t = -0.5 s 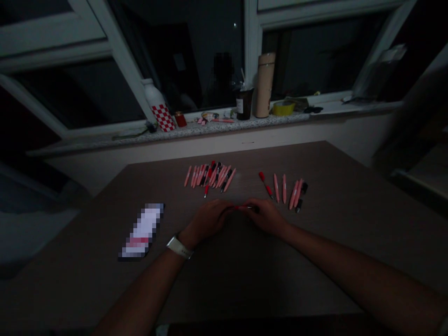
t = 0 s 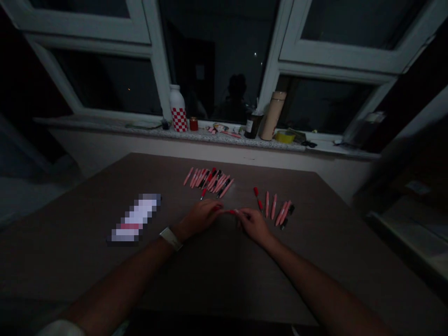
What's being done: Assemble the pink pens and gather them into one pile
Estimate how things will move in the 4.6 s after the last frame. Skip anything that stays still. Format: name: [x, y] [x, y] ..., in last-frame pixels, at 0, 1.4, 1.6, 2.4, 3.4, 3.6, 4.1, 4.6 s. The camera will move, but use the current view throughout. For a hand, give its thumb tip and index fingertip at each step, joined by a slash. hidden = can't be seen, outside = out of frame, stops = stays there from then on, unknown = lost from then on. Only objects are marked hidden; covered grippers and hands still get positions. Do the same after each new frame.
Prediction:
red pen with clear barrel: [258, 200] [258, 200] [258, 200] [246, 193] [216, 207] stops
red pen: [230, 212] [223, 182] stops
red pen cap: [256, 192] [256, 192] [256, 192] [245, 187] [203, 196] [203, 197] [200, 198] [200, 201]
left hand: [223, 212]/[223, 208] [212, 203]/[210, 191] [212, 204]/[210, 191] [218, 210]/[219, 203] [220, 208]/[221, 208] [219, 207]/[219, 207] [219, 208]/[218, 211] [219, 207]/[216, 212]
right hand: [235, 211]/[235, 221] [221, 185]/[222, 191] [218, 185]/[222, 192] [244, 197]/[246, 205] [225, 212]/[224, 221] [228, 207]/[225, 223] [226, 209]/[223, 222] [225, 213]/[222, 221]

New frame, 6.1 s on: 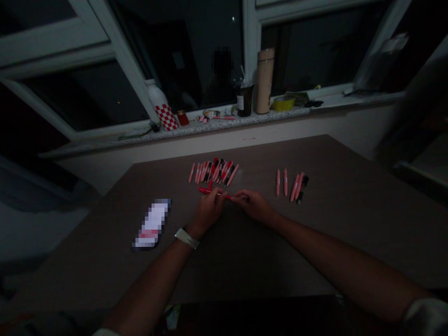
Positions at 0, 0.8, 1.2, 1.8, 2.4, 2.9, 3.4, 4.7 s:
red pen with clear barrel: [221, 194] [221, 195] [221, 194] [221, 195] [216, 192] [207, 188] [203, 188] [218, 193]
red pen cap: [204, 190] [204, 190] [206, 191] [204, 190] [198, 190] [190, 188] [187, 187] [205, 187]
thin red ink refill: hidden hidden hidden hidden hidden [232, 191] [234, 193] [235, 205]
left hand: [225, 194]/[225, 196] [226, 195]/[226, 196] [227, 195]/[226, 195] [225, 194]/[225, 196] [220, 189]/[219, 193] [209, 184]/[211, 189] [208, 184]/[209, 185] [227, 199]/[226, 195]
right hand: [232, 199]/[233, 202] [232, 199]/[232, 203] [232, 200]/[232, 204] [232, 199]/[232, 205] [236, 194]/[236, 198] [243, 191]/[241, 195] [247, 192]/[247, 194] [249, 195]/[249, 193]

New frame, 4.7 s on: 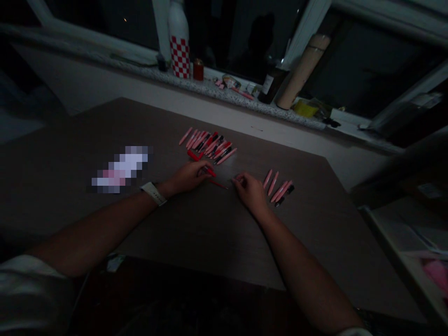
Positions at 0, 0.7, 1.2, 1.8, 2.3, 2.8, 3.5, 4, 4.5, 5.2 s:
red pen with clear barrel: [205, 167] [205, 167] [207, 165] [201, 164] [195, 157] [193, 155] [208, 170] [202, 162] [200, 161] [198, 158]
red pen cap: [193, 155] [194, 155] [199, 155] [188, 146] [190, 147] [192, 148] [221, 180] [227, 176] [231, 175] [231, 177]
left hand: [211, 176]/[212, 172] [210, 173]/[213, 170] [209, 173]/[212, 172] [206, 169]/[200, 141] [203, 165]/[193, 136] [205, 166]/[195, 137] [214, 177]/[220, 172] [206, 166]/[210, 164] [205, 169]/[208, 171] [202, 164]/[206, 163]
right hand: [234, 181]/[235, 180] [235, 185]/[231, 181] [233, 184]/[231, 181] [233, 184]/[232, 181] [233, 185]/[231, 181] [233, 184]/[231, 180] [220, 187]/[216, 177] [230, 179]/[225, 174] [233, 178]/[230, 175] [234, 179]/[231, 177]

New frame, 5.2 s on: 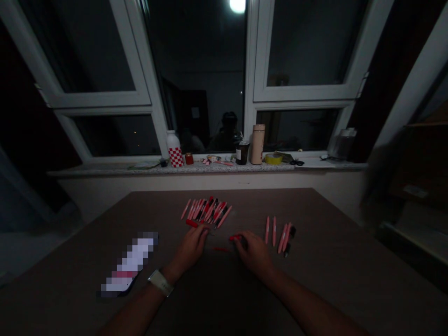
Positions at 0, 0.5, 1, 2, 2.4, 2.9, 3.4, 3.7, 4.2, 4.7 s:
red pen with clear barrel: [202, 228] [205, 230] [206, 231] [212, 233] stops
left hand: [206, 233]/[210, 231] [209, 235]/[213, 229] [206, 232]/[209, 228] [215, 248]/[217, 247] [215, 247]/[215, 245] [215, 246]/[215, 245] [214, 245]/[213, 245] [208, 237]/[208, 236] [203, 235]/[203, 233] [203, 234]/[203, 232]
right hand: [237, 239]/[235, 237] [236, 243]/[234, 243] [238, 243]/[235, 243] [239, 243]/[238, 242] [237, 240]/[238, 241] [243, 231]/[242, 238] [252, 224]/[248, 231] stops

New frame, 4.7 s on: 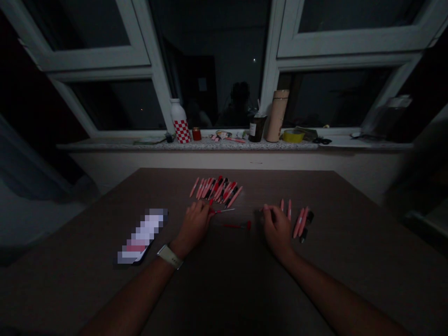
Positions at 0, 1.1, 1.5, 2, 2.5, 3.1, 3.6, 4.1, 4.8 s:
red pen with clear barrel: [218, 212] [231, 225] [230, 225] [231, 224] [230, 228] [230, 226] stops
left hand: [212, 213]/[211, 211] [227, 225]/[229, 215] [229, 227]/[228, 215] [228, 225]/[227, 210] [219, 215]/[219, 222] [220, 211]/[222, 222] [218, 208]/[223, 212] [217, 205]/[219, 216] [219, 208]/[219, 211]
right hand: [266, 208]/[261, 213] [237, 235]/[235, 218] [238, 235]/[233, 220] [238, 236]/[233, 229] [236, 237]/[231, 235] [234, 235]/[230, 232] [235, 232]/[232, 234] [233, 235]/[229, 232] [236, 233]/[233, 233]

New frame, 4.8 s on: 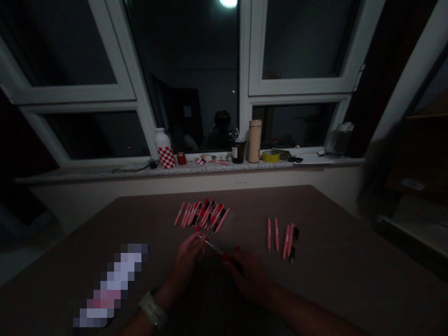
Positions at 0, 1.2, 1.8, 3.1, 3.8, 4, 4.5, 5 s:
red pen with clear barrel: [218, 252] [223, 256] [233, 249] [234, 250] [225, 256] [225, 256] [247, 234] [238, 236]
thin red ink refill: [222, 256] [222, 256] [222, 256] [204, 245] [202, 242] [210, 247] hidden hidden
left hand: [206, 237]/[207, 240] [207, 235]/[206, 245] [205, 236]/[209, 233] [209, 242]/[211, 245] [207, 238]/[209, 245] [216, 245]/[217, 249] [216, 245]/[218, 244] [218, 249]/[218, 247]
right hand: [226, 263]/[223, 263] [229, 263]/[228, 262] [236, 251]/[234, 248] [235, 252]/[231, 254] [226, 265]/[224, 268] [227, 266]/[224, 266] [242, 243]/[243, 246] [236, 252]/[241, 248]

